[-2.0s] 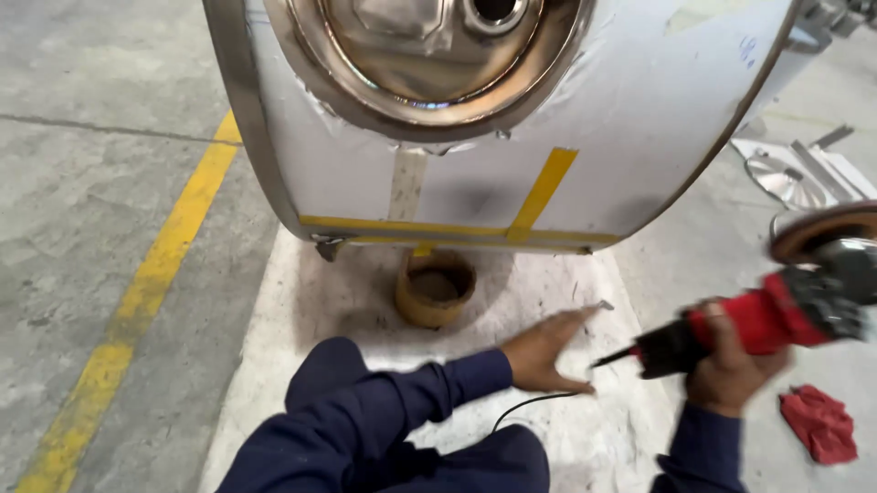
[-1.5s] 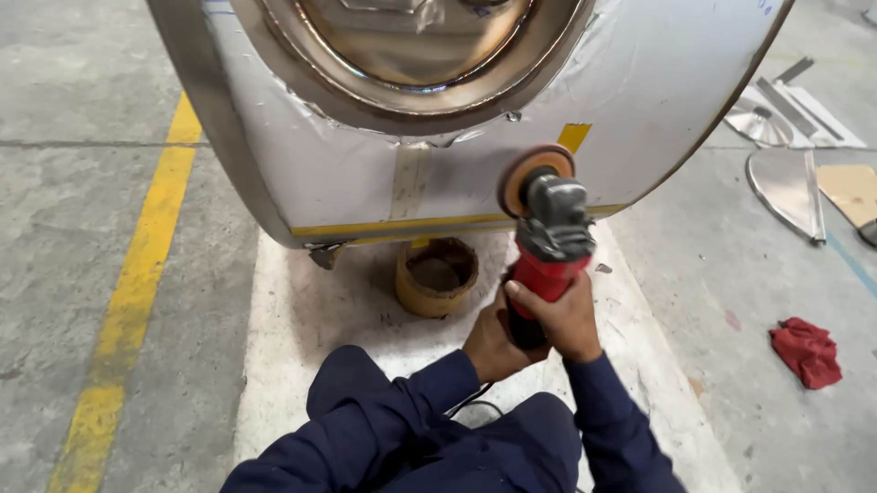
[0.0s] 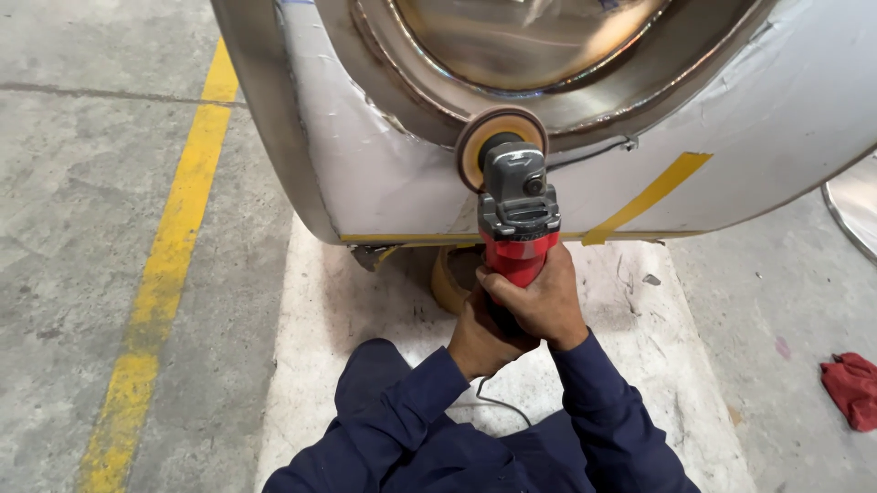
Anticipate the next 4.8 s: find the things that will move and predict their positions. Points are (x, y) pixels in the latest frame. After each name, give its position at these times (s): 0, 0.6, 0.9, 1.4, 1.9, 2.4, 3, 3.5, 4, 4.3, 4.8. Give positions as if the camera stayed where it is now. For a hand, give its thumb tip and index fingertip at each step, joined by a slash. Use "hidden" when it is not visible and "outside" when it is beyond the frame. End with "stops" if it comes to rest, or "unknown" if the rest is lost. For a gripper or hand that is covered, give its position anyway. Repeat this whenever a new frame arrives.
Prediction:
red and black angle grinder: (518, 241) (505, 241) (539, 244) (611, 233) (606, 245) (540, 256) (532, 254) (575, 254) (661, 238) (659, 231) (554, 257)
left hand: (547, 332)/(524, 272) (542, 329)/(526, 280) (570, 332)/(552, 276) (620, 330)/(604, 268) (605, 338)/(587, 258) (558, 348)/(531, 269) (559, 339)/(528, 275) (596, 339)/(572, 267) (656, 334)/(641, 260) (653, 328)/(636, 253) (575, 343)/(548, 270)
right hand: (486, 275)/(503, 240) (473, 273)/(490, 230) (507, 272)/(524, 236) (573, 260)/(595, 232) (579, 258)/(579, 240) (512, 276)/(518, 247) (504, 277)/(513, 244) (550, 272)/(560, 242) (636, 248)/(642, 228) (640, 248)/(633, 229) (530, 278)/(532, 247)

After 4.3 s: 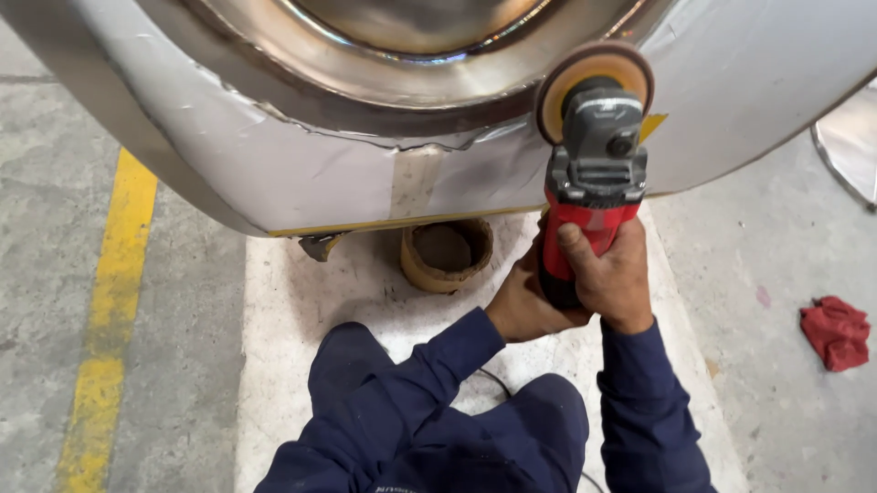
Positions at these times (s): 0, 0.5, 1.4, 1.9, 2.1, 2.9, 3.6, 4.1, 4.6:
red and black angle grinder: (592, 211) (479, 244) (478, 241) (573, 227) (621, 208) (474, 245) (491, 240) (499, 246) (394, 244)
left hand: (592, 313)/(576, 233) (509, 333)/(479, 257) (519, 330)/(491, 253) (587, 326)/(556, 238) (614, 316)/(597, 232) (514, 336)/(486, 264) (524, 326)/(493, 249) (516, 339)/(492, 263) (464, 334)/(448, 281)
right hand: (561, 234)/(562, 210) (444, 272)/(454, 235) (442, 268)/(454, 231) (539, 248)/(547, 220) (586, 228)/(583, 206) (438, 271)/(451, 232) (451, 266)/(464, 236) (463, 267)/(472, 245) (351, 277)/(374, 220)

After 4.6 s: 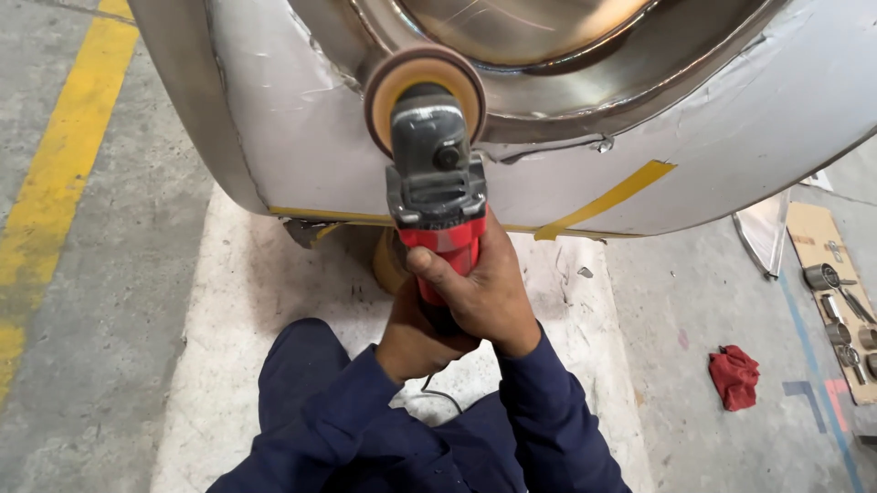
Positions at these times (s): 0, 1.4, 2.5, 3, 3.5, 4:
red and black angle grinder: (440, 230) (609, 246) (559, 253) (633, 244) (530, 262) (629, 250)
left hand: (488, 328)/(476, 276) (606, 348)/(599, 284) (589, 339)/(586, 301) (630, 331)/(628, 281) (568, 338)/(560, 297) (618, 342)/(598, 249)
right hand: (411, 255)/(431, 203) (598, 260)/(594, 242) (557, 273)/(587, 214) (627, 257)/(633, 222) (527, 282)/(551, 218) (609, 261)/(597, 244)

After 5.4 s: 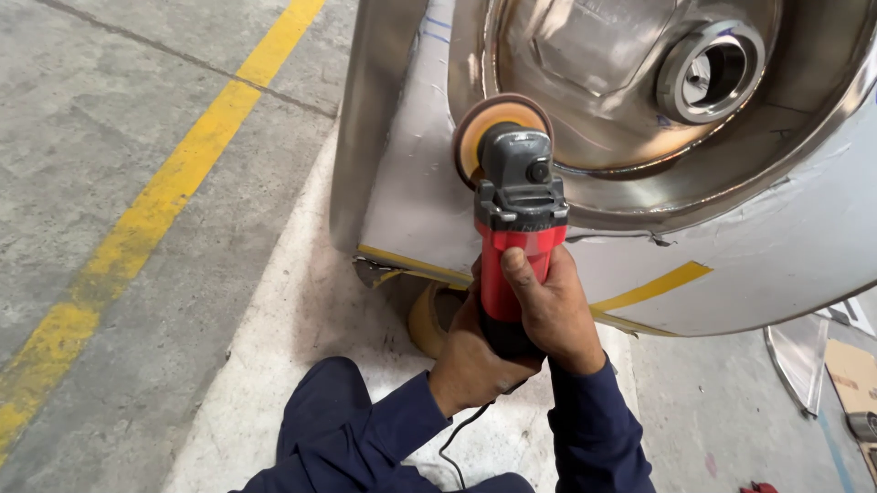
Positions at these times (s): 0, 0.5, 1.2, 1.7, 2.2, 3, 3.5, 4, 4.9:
red and black angle grinder: (519, 238) (569, 297) (523, 241) (525, 149) (513, 219) (547, 300) (520, 225) (524, 148) (540, 320)
left hand: (545, 352)/(512, 269) (579, 399)/(557, 315) (555, 355)/(517, 264) (560, 293)/(515, 198) (555, 338)/(525, 266) (570, 425)/(544, 338) (558, 360)/(509, 257) (572, 303)/(526, 210) (544, 434)/(531, 342)
right hand: (509, 249)/(495, 237) (563, 306)/(554, 282) (523, 252)/(505, 233) (533, 156)/(491, 153) (517, 231)/(490, 220) (548, 312)/(524, 301) (527, 233)/(496, 220) (544, 153)/(494, 153) (538, 334)/(515, 312)

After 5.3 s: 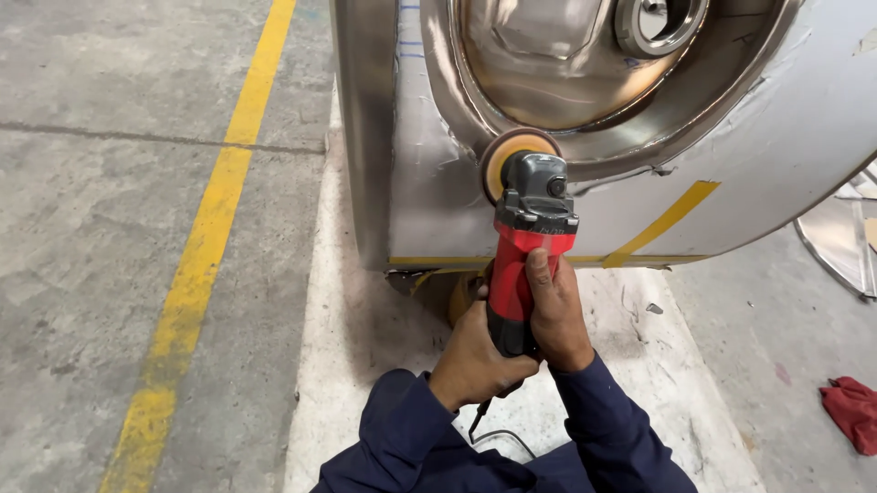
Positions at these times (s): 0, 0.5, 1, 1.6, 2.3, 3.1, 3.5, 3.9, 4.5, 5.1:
red and black angle grinder: (530, 245) (498, 196) (496, 139) (510, 194) (493, 167) (559, 258) (519, 225) (475, 153) (477, 202) (464, 194)
left hand: (536, 360)/(527, 318) (513, 326)/(505, 281) (524, 278)/(503, 219) (536, 316)/(511, 269) (537, 288)/(503, 229) (586, 362)/(573, 338) (554, 337)/(538, 307) (526, 278)/(477, 208) (520, 312)/(495, 259) (514, 300)/(473, 234)
right hand: (541, 248)/(501, 238) (510, 196)/(466, 199) (510, 131)/(463, 145) (527, 196)/(480, 201) (509, 166)/(467, 178) (563, 263)/(536, 250) (527, 231)/(500, 228) (479, 164)/(453, 173) (480, 214)/(449, 210) (468, 202)/(444, 205)

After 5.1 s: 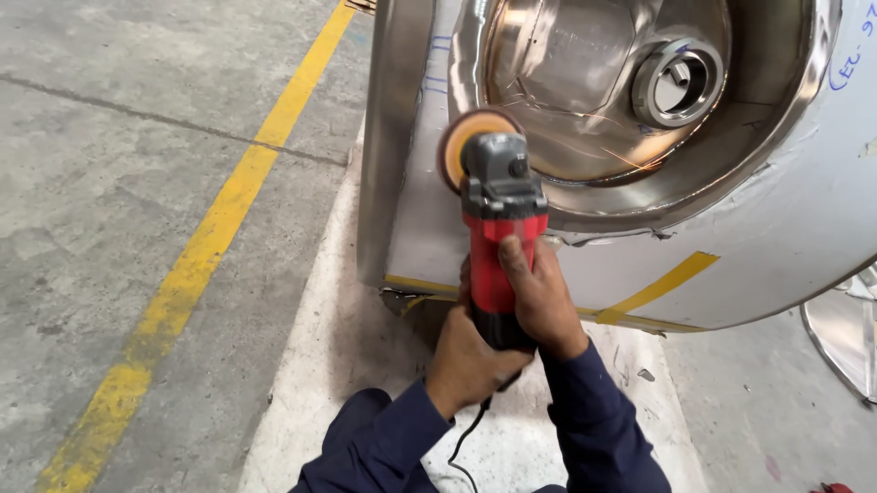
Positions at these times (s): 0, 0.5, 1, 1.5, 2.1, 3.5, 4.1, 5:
red and black angle grinder: (503, 231) (499, 217) (530, 279) (549, 297) (545, 287) (517, 239) (501, 202) (592, 327)
left hand: (535, 344)/(503, 271) (537, 335)/(501, 271) (564, 383)/(533, 312) (577, 408)/(560, 347) (578, 397)/(562, 342) (553, 364)/(504, 273) (547, 327)/(521, 266) (625, 435)/(614, 395)
right hand: (507, 239)/(481, 238) (504, 224)/(478, 223) (533, 288)/(512, 278) (552, 301)/(530, 289) (548, 297)/(530, 289) (527, 245)/(490, 268) (505, 209)/(487, 209) (590, 341)/(578, 319)

